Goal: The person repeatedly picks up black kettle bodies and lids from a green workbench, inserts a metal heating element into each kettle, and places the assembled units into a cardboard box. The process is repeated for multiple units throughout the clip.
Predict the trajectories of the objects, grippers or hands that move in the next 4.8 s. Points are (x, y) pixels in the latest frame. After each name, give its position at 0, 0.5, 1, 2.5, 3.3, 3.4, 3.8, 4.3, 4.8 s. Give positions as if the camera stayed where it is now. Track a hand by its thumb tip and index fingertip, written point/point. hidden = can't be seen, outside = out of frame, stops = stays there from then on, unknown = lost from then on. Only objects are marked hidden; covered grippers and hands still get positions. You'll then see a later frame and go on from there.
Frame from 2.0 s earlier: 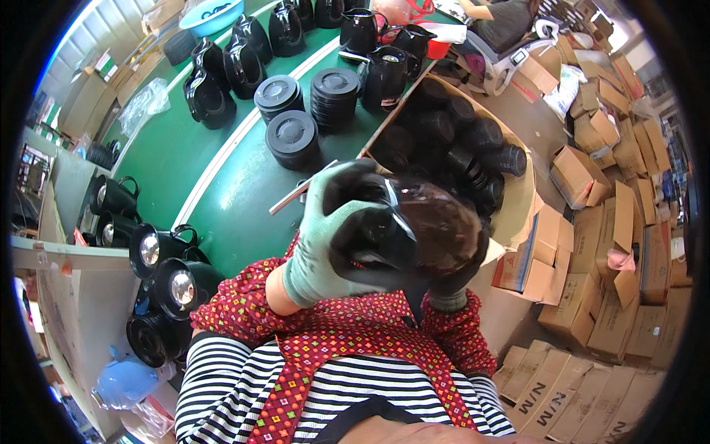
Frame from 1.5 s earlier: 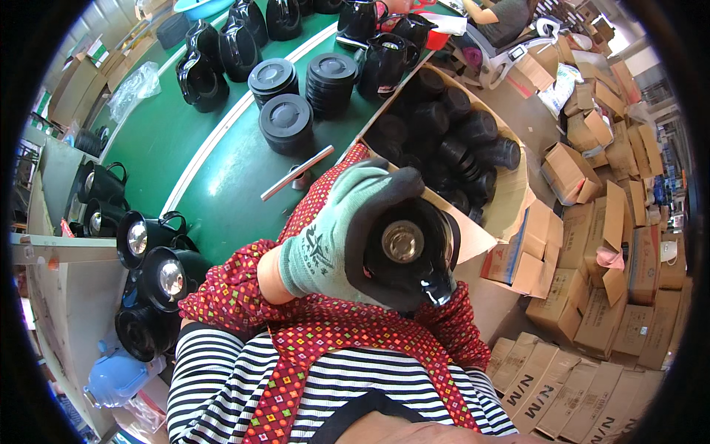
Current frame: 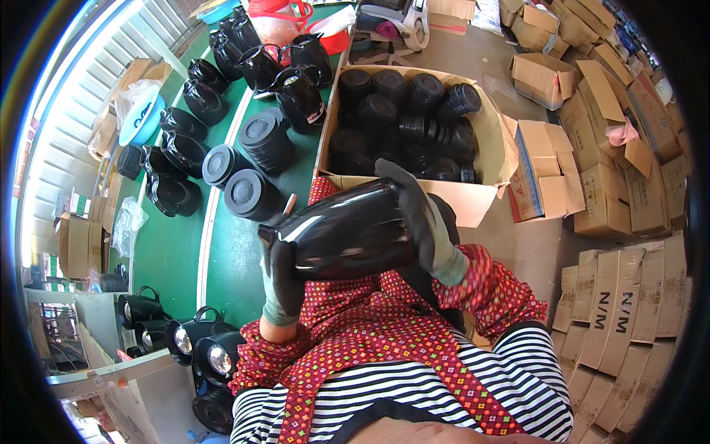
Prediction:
black kettle body: (342, 231) (333, 242) (362, 223) (368, 260) (345, 202) (344, 198) (348, 185) (379, 202) (366, 224)
metal T-handle socket wrench: (290, 206) (290, 206) (290, 206) (300, 209) (358, 199) (359, 199) (357, 200) (359, 191) (349, 188)
round black base cap: (408, 220) (382, 231) (431, 204) (362, 236) (343, 215) (343, 210) (342, 214) (350, 220) (369, 225)
left hand: (284, 244)/(280, 216) (281, 229)/(313, 215) (308, 217)/(290, 198) (291, 238)/(283, 214) (431, 221)/(426, 193) (433, 221)/(426, 195) (432, 237)/(432, 206) (361, 264)/(366, 255) (324, 199)/(336, 195)
right hand: (396, 207)/(380, 165) (388, 298)/(357, 209) (431, 204)/(405, 179) (384, 242)/(376, 233) (357, 196)/(340, 194) (361, 195)/(342, 194) (354, 206)/(332, 203) (368, 227)/(354, 206) (365, 222)/(367, 197)

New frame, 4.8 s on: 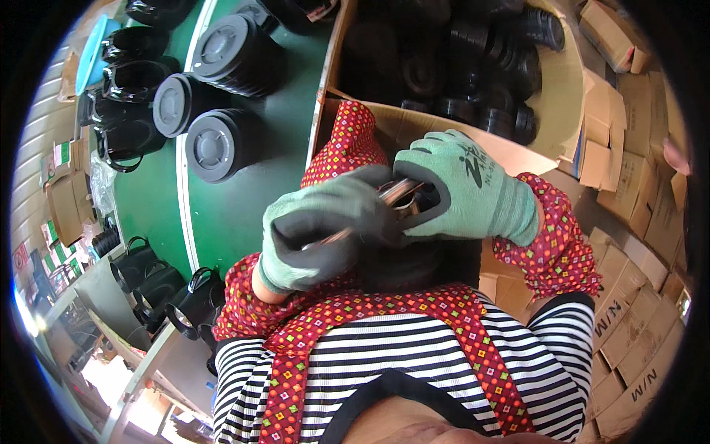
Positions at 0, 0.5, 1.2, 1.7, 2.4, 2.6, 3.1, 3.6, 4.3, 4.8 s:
black kettle body: (402, 264) (398, 274) (331, 215) (120, 194) (120, 141) stops
black kettle body: (133, 266) (133, 266) (133, 266) (133, 266) (133, 266) (133, 247) (99, 240) (206, 279) (304, 255) (264, 236)
metal T-handle socket wrench: (383, 205) (285, 186) (266, 209) stops
round black base cap: hidden hidden hidden hidden hidden hidden hidden hidden (171, 200) (213, 137)
left hand: (338, 247)/(358, 223) (259, 218)/(279, 228) (317, 326)/(288, 301) (120, 201)/(125, 200) (125, 214)/(111, 231) (139, 248)/(128, 245) (115, 239)/(106, 229) (253, 304)/(243, 288) (285, 232)/(318, 209) (264, 237)/(291, 215)
right hand: (396, 229)/(405, 180) (429, 248)/(419, 195) (366, 146)/(297, 171) (308, 208)/(293, 194) (311, 214)/(295, 202) (307, 214)/(293, 201) (245, 214)/(216, 175) (235, 236)/(233, 203) (307, 270)/(286, 229) (238, 155)/(200, 125)

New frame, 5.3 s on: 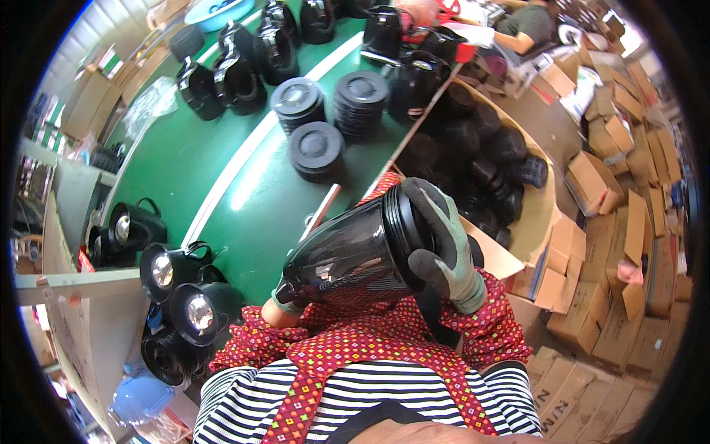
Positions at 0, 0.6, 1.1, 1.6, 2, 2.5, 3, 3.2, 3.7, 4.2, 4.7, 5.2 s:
black kettle body: (346, 253) (405, 266) (381, 253) (404, 265) (425, 274) (452, 291) (430, 279) (443, 279) (433, 269) (406, 273) (419, 256) (416, 277)
round black base cap: (408, 235) (495, 281) (508, 257) (484, 277) (476, 271) (499, 289) (486, 287) (501, 289) (502, 283) (483, 291) (485, 273) hidden
left hand: (322, 243)/(352, 243) (350, 233)/(376, 238) (339, 236)/(362, 237) (355, 253)/(374, 248) (361, 247)/(366, 220) (374, 258)/(371, 228) (369, 253)/(372, 219) (366, 255)/(366, 226) (363, 249)/(363, 221) (368, 264)/(374, 241) (354, 225)/(358, 212) (396, 254)/(419, 190)
right hand: (406, 263)/(409, 186) (482, 307)/(484, 229) (535, 261)/(501, 208) (467, 311)/(482, 230) (481, 243)/(444, 232) (506, 254)/(453, 226) (505, 243)/(460, 225) (497, 270)/(482, 228) (493, 283)/(493, 230) (440, 347)/(477, 264) (491, 259)/(477, 222) (405, 299)/(412, 247)

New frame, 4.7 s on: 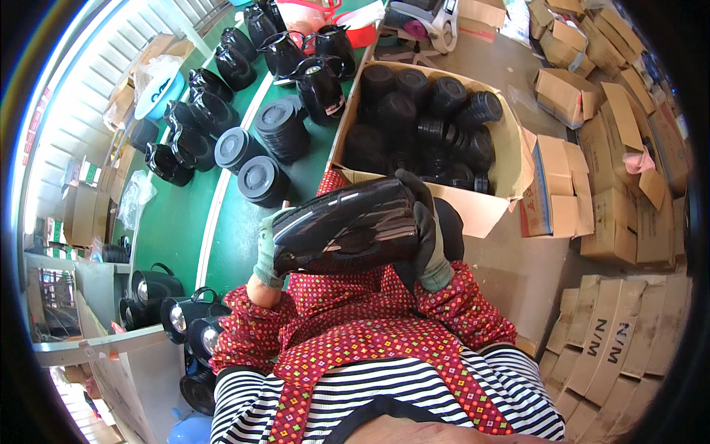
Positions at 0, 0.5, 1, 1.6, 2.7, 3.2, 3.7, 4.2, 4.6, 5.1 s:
black kettle body: (344, 229) (325, 243) (337, 233) (345, 228) (368, 233) (360, 232) (353, 231) (359, 220) (386, 240) (374, 235)
metal T-handle socket wrench: (284, 208) (284, 208) (284, 208) (284, 208) (327, 174) (348, 185) (374, 200) (378, 187) (378, 196) (379, 208)
round black base cap: (417, 220) hidden hidden hidden (362, 213) (357, 222) (353, 230) (359, 222) (387, 240) (371, 234)
left hand: (305, 227)/(306, 215) (320, 234)/(314, 173) (346, 275)/(347, 234) (362, 260)/(309, 195) (304, 220)/(298, 189) (397, 214)/(416, 183) (440, 240)/(451, 206) (416, 253)/(423, 233) (372, 188)/(383, 164) (356, 218)/(362, 200)
right hand: (419, 205)/(399, 177) (357, 273)/(324, 222) (376, 266)/(347, 233) (406, 218)/(374, 214) (367, 208)/(347, 178) (364, 200)/(354, 190) (366, 214)/(353, 210) (381, 214)/(370, 201) (389, 229)/(385, 201) (384, 232)/(393, 195)

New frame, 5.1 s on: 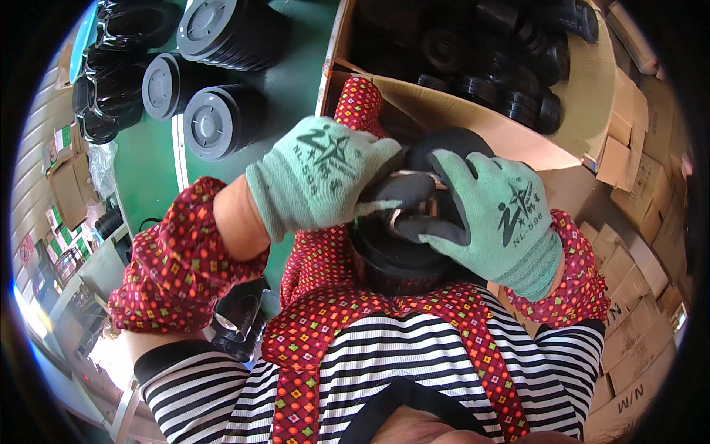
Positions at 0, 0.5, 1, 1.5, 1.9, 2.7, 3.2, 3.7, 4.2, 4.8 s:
black kettle body: (402, 264) (395, 271) (411, 211) (151, 234) (134, 146) (135, 127) stops
black kettle body: (154, 252) (154, 252) (154, 252) (154, 252) (154, 252) (150, 236) (170, 262) (381, 188) (277, 249) (257, 237)
metal T-handle socket wrench: (413, 200) (378, 125) (263, 159) (227, 228) stops
round black base cap: (397, 233) (404, 220) (479, 153) hidden hidden hidden hidden hidden hidden hidden
left hand: (373, 205)/(384, 164) (333, 144)/(326, 124) (262, 182)/(248, 169) (177, 265)/(176, 239) (142, 147)/(150, 146) (159, 240)/(146, 235) (205, 293)/(193, 278) (244, 241)/(218, 179) (272, 264)/(259, 198) (276, 260)/(264, 200)
right hand: (416, 234)/(440, 167) (423, 236)/(440, 156) (481, 182)/(497, 145) (285, 150)/(278, 137) (301, 190)/(285, 169) (293, 201)/(278, 182) (198, 268)/(185, 201) (469, 206)/(421, 146) (266, 268)/(262, 209) (227, 133)/(184, 100)

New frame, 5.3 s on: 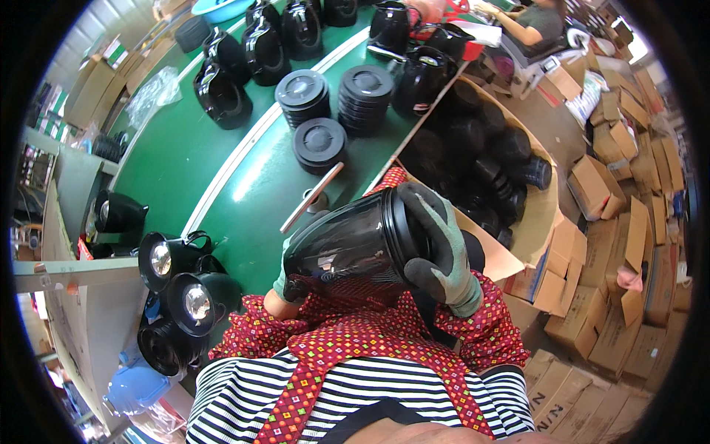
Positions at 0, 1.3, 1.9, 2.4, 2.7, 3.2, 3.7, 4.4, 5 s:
black kettle body: (344, 246) (473, 284) (470, 275) (456, 273) (425, 297) (430, 266) (409, 275) (416, 261) (412, 274)
round black base cap: (408, 235) (495, 282) (498, 271) (487, 269) (478, 310) (449, 265) hidden hidden hidden
left hand: (349, 273)/(349, 229) (369, 242)/(362, 191) (380, 238)/(385, 201) (380, 237)/(394, 211) (381, 269)/(401, 238) (390, 232)/(421, 201) (387, 253)/(431, 191) (400, 275)/(407, 213) (397, 254)/(390, 227)
right hand: (399, 275)/(405, 191) (493, 280)/(491, 218) (484, 294)/(497, 221) (474, 328)/(478, 241) (436, 362)/(458, 310) (458, 241)/(432, 224) (406, 299)/(421, 240) (445, 291)/(438, 241) (414, 240)/(414, 220)

